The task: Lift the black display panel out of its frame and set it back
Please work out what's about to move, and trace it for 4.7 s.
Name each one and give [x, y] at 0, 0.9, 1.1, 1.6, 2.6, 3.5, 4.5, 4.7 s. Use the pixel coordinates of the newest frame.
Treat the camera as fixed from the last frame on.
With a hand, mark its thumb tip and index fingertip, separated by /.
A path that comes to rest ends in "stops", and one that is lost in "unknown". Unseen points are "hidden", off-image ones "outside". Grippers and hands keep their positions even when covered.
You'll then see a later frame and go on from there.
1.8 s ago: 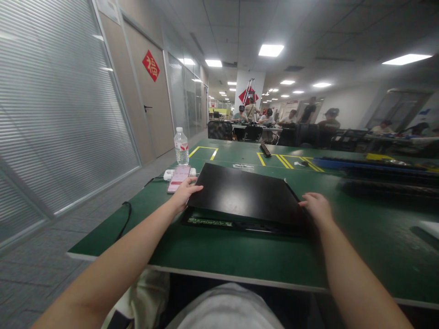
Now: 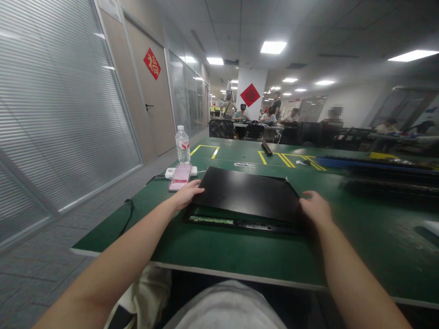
left hand: [207, 191]/[206, 183] [207, 191]/[206, 182] [206, 191]/[205, 182] [209, 189]/[207, 182] [206, 186]/[205, 179] [207, 195]/[204, 190] stops
right hand: [302, 200]/[302, 195] [302, 202]/[302, 198] [303, 200]/[302, 198] [307, 194]/[302, 198] stops

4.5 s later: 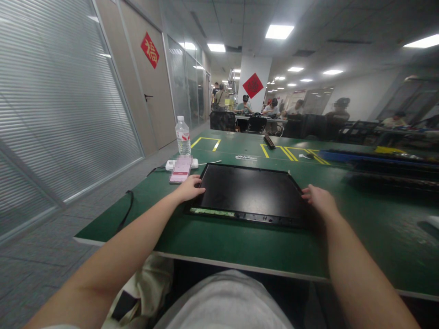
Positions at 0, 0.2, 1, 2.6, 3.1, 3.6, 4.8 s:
left hand: [207, 191]/[204, 186] [207, 191]/[204, 186] [206, 190]/[205, 185] [206, 208]/[218, 190] [206, 208]/[218, 191] [208, 200]/[213, 186] [198, 184]/[205, 173]
right hand: [308, 186]/[302, 193] [307, 187]/[302, 193] [306, 188]/[302, 193] [290, 198]/[285, 195] [290, 197]/[285, 196] [299, 194]/[294, 192] [298, 197]/[295, 197]

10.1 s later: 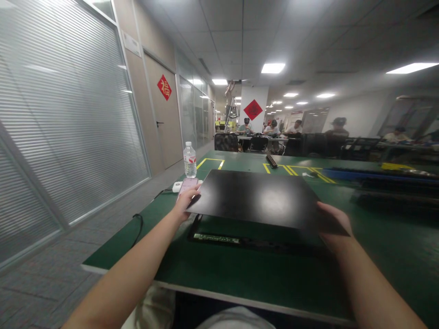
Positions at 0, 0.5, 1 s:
black display panel: [255, 197] [281, 189] [320, 200]
left hand: [201, 193]/[206, 185] [208, 198]/[207, 189] [211, 213]/[214, 204]
right hand: [314, 206]/[317, 203] [322, 202]/[327, 203] [350, 210]/[363, 215]

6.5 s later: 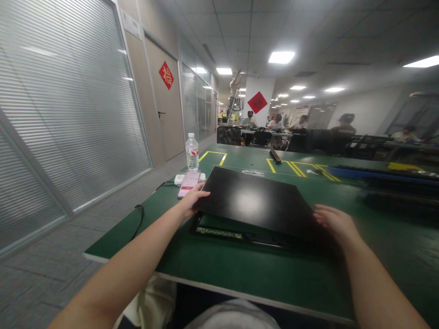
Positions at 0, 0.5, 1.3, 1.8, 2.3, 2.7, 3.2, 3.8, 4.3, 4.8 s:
left hand: [211, 195]/[210, 184] [212, 196]/[211, 186] [211, 199]/[213, 189] [212, 199]/[212, 190] [215, 199]/[213, 189] [216, 200]/[215, 191] [217, 200]/[217, 191] [216, 199]/[213, 189] stops

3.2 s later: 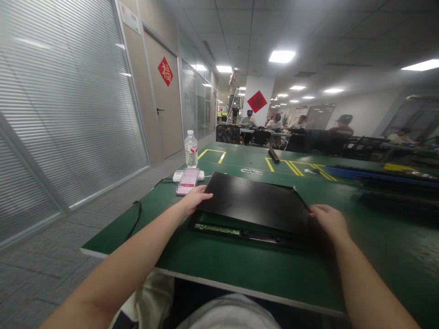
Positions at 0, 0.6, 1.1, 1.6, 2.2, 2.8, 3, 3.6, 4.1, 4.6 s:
left hand: [216, 197]/[215, 189] [215, 197]/[211, 187] [214, 197]/[210, 187] [212, 190]/[210, 184] [211, 193]/[212, 185] [212, 189]/[211, 183] [213, 193]/[211, 187] [213, 201]/[211, 200] stops

